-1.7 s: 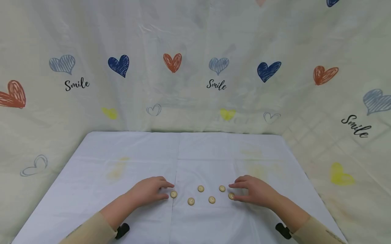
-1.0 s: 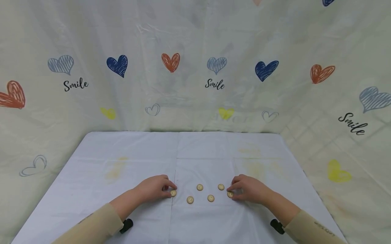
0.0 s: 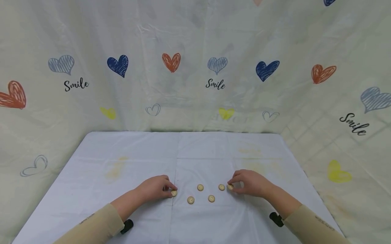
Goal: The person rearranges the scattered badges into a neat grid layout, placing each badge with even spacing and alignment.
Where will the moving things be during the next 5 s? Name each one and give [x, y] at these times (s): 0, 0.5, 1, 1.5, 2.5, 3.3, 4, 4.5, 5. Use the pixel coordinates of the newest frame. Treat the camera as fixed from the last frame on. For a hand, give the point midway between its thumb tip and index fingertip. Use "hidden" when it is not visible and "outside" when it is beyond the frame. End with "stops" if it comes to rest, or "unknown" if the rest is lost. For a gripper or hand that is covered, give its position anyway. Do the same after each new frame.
round wooden badge: [230, 187] [218, 174] [200, 163] [191, 161] stops
right hand: [236, 189] [222, 176] [205, 165] [196, 164] [210, 168] [228, 186] [228, 189] [227, 188] [225, 183]

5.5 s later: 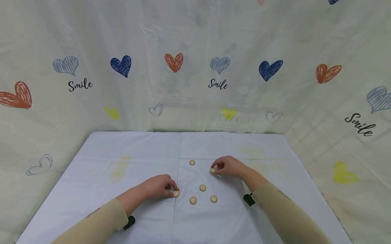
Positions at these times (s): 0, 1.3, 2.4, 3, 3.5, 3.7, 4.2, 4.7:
round wooden badge: [213, 171] [206, 162] stops
round wooden badge: [214, 199] [214, 199] [214, 199] [214, 199] [213, 199] [214, 199] [213, 194] [218, 181]
right hand: [218, 172] [212, 166] [222, 187] [219, 197] [219, 202] [219, 202] [219, 196] [223, 183]

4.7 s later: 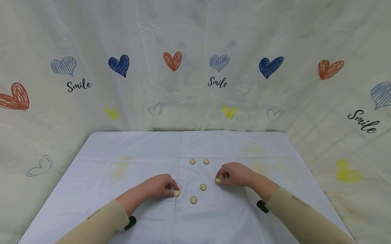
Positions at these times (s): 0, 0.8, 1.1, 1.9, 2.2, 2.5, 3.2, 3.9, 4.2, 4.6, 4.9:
round wooden badge: [218, 180] [222, 162] stops
round wooden badge: [203, 187] [203, 187] [203, 187] [203, 187] [203, 187] [203, 187] [203, 187] [204, 182] [208, 179] [222, 174] [225, 172]
right hand: [224, 182] [227, 164] [227, 163] [231, 174] [225, 179] [215, 186] [207, 189] [210, 184] [214, 180] [227, 176] [231, 174]

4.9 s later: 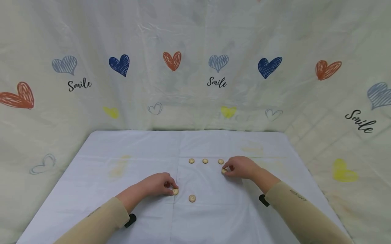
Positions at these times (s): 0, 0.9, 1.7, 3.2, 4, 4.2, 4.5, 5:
round wooden badge: [192, 199] [192, 199] [192, 199] [192, 199] [197, 185] [201, 178] [205, 170] [205, 169]
right hand: [230, 173] [228, 171] [216, 182] [196, 201] [203, 187] [206, 180] [210, 172] [210, 171]

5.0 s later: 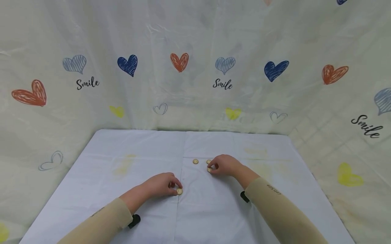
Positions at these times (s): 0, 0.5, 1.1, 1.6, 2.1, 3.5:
round wooden badge: [180, 192] [180, 192] [180, 192] [180, 192] [181, 190] [195, 169]
left hand: [185, 193] [185, 194] [185, 194] [184, 194] [186, 192] [201, 171]
right hand: [215, 171] [219, 171] [231, 170] [232, 173] stops

